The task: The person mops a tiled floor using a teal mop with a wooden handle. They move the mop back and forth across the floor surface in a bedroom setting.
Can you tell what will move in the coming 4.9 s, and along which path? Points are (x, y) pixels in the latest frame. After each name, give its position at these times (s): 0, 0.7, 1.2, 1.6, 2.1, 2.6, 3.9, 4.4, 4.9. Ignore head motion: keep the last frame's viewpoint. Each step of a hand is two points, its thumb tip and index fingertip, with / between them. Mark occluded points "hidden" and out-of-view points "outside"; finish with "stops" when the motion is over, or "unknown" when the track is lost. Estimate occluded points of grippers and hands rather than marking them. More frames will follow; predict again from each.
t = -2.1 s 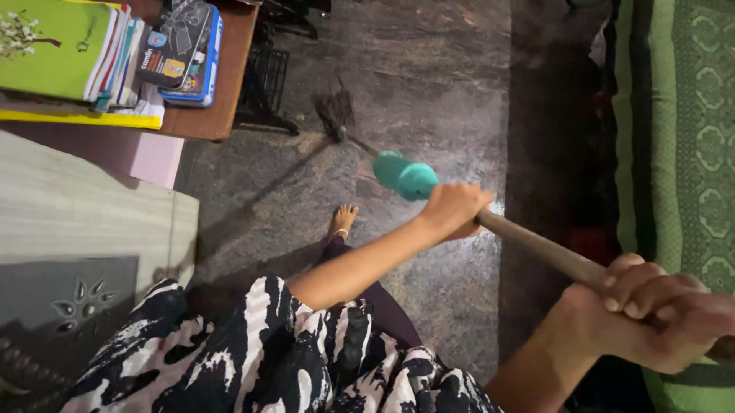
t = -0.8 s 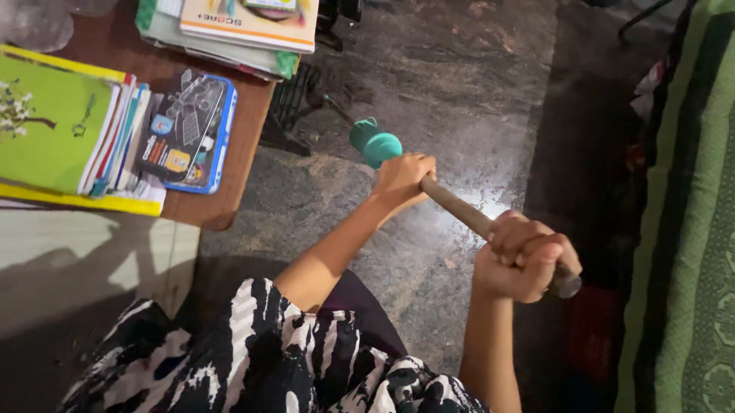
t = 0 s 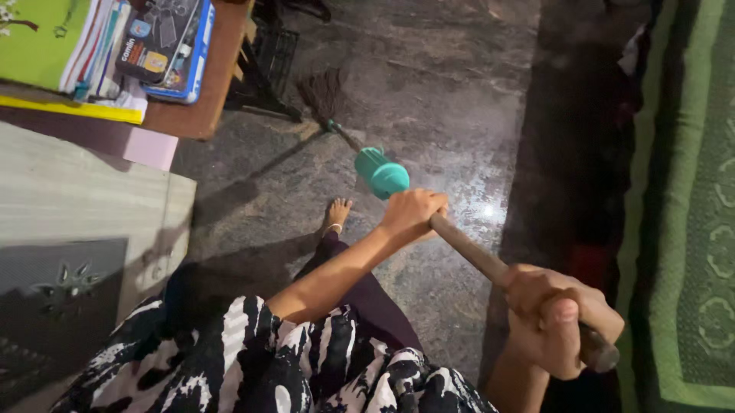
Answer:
teal mop with wooden handle: (387, 178) (388, 180) (334, 42) (328, 20) (369, 109) (385, 167) (363, 56) (411, 143) (405, 134)
left hand: (443, 213)/(437, 212) (435, 200)/(431, 202) (387, 89)/(380, 96) (381, 76)/(373, 83) (415, 155)/(406, 161) (430, 202)/(425, 204) (414, 106)/(401, 109) (448, 179)/(435, 187) (415, 167)/(407, 175)
right hand: (572, 304)/(555, 329) (552, 361)/(511, 324) (435, 114)/(425, 131) (416, 68)/(415, 104) (462, 204)/(458, 225) (531, 293)/(510, 300) (449, 109)/(447, 139) (467, 229)/(473, 250) (378, 230)/(398, 243)

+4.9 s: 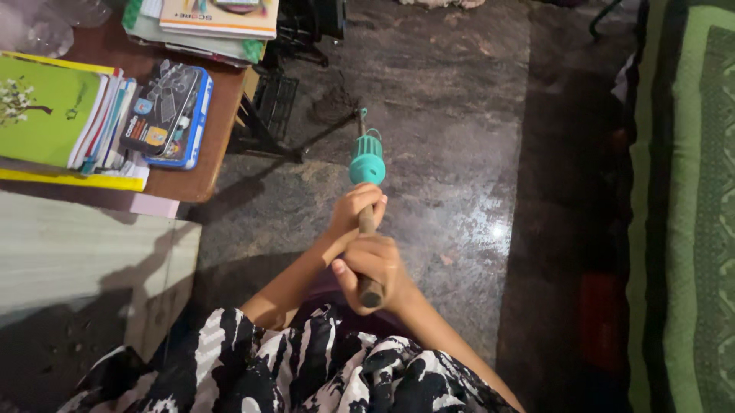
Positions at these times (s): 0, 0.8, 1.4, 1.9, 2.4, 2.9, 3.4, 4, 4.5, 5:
teal mop with wooden handle: (367, 168) (351, 44) (362, 106) (367, 163) (370, 105) (372, 17) (360, 79) (371, 159) (374, 159) (365, 108)
left hand: (385, 196)/(379, 204) (369, 107)/(360, 103) (398, 164)/(389, 166) (406, 213)/(400, 214) (400, 164)/(396, 165) (395, 75)/(392, 76) (389, 138)/(386, 139) (418, 214)/(417, 214) (422, 212)/(418, 211) (402, 163)/(401, 162)
right hand: (339, 262)/(359, 273) (325, 122)/(341, 127) (360, 183)/(372, 198) (399, 250)/(404, 268) (384, 184)/(391, 198) (375, 73)/(386, 88) (369, 150)/(380, 161) (432, 247)/(435, 266) (446, 247)/(438, 263) (404, 175)/(408, 192)

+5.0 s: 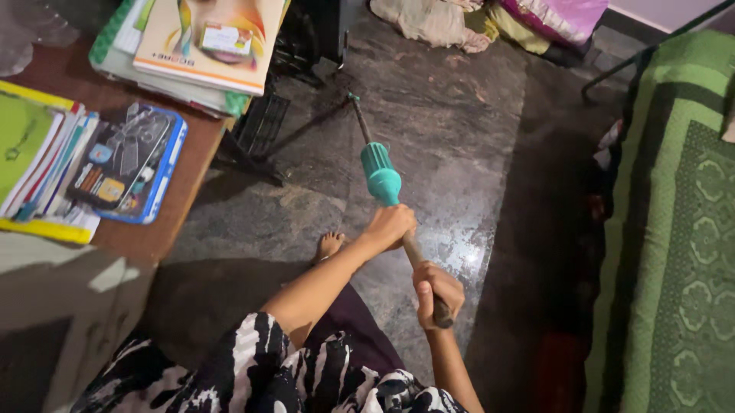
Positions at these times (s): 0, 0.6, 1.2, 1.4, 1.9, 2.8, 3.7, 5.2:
teal mop with wooden handle: (384, 182) (391, 137) (404, 258) (403, 267) (402, 213) (418, 37) (440, 235) (458, 98)
left hand: (409, 230)/(407, 229) (422, 184)/(417, 186) (444, 316)/(432, 315) (439, 322)/(429, 320) (430, 265)/(419, 264) (427, 93)/(414, 91) (452, 318)/(434, 303) (444, 162)/(434, 155)
right hand: (422, 278)/(422, 291) (445, 201)/(442, 220) (471, 400)/outside outside (455, 317)/(444, 336) (391, 91)/(404, 100) (393, 344)/(415, 355) (406, 151)/(418, 166)

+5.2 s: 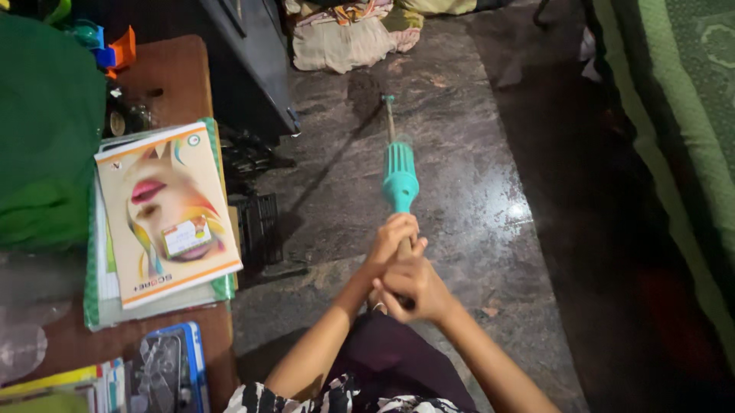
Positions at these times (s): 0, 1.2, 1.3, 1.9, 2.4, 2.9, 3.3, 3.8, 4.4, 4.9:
teal mop with wooden handle: (400, 186) (464, 284) (460, 248) (436, 110) (460, 201) (504, 283) (502, 187) (482, 63) (501, 108) (527, 212)
left hand: (424, 240)/(410, 239) (471, 326)/(460, 329) (466, 292)/(455, 296) (442, 164)/(427, 160) (469, 262)/(453, 262) (507, 339)/(485, 337) (506, 244)/(488, 246) (487, 123)/(476, 122) (512, 175)/(501, 172) (534, 289)/(514, 283)
right hand: (380, 284)/(399, 293) (417, 395)/(443, 410) (412, 353)/(436, 367) (394, 188)/(405, 191) (417, 301)/(443, 315) outside (469, 284)/(495, 300) (456, 126)/(475, 134) (492, 176)/(507, 189) (510, 329)/(541, 351)

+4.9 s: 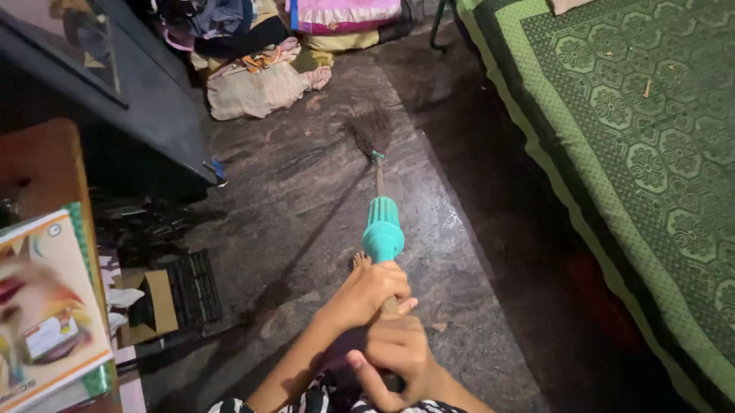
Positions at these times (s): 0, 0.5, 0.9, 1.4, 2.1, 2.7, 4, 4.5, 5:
teal mop with wooden handle: (384, 236) (374, 199) (371, 107) (371, 84) (395, 248) (398, 190) (417, 168) (428, 236) (439, 156)
left hand: (412, 303)/(395, 300) (403, 263)/(388, 265) (396, 167)/(384, 169) (388, 137)/(372, 135) (419, 314)/(393, 306) (416, 248)/(393, 245) (433, 233)/(417, 229) (434, 304)/(433, 296) (449, 218)/(437, 214)
right hand: (357, 355)/(386, 370) (350, 301)/(379, 310) (350, 181)/(358, 186) (344, 152)/(353, 154) (341, 375)/(364, 380) (358, 272)/(378, 281) (396, 233)/(403, 246) (405, 317)/(415, 333) (413, 211)/(418, 229)

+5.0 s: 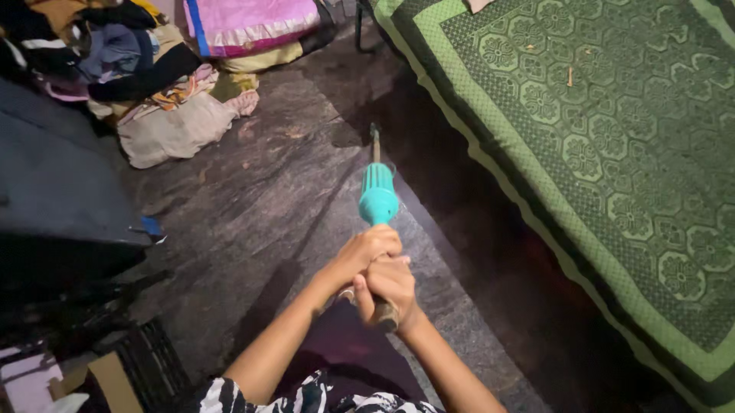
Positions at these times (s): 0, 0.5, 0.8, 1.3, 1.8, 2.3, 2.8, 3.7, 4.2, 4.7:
teal mop with wooden handle: (379, 202) (383, 121) (387, 149) (386, 309) (390, 335) (386, 234) (393, 208) outside (421, 372) (421, 260)
left hand: (402, 260)/(389, 257) (402, 177)/(385, 174) (405, 211)/(389, 206) (405, 369)/(412, 363) (405, 400)/(404, 392) (405, 297)/(392, 291) (403, 270)/(386, 261) outside outside (428, 318)/(409, 307)
right hand: (359, 272)/(367, 290) (358, 179)/(369, 190) (361, 215)/(374, 225) outside outside (360, 313)/(368, 333) (353, 281)/(366, 292) outside outside (378, 334)/(390, 348)

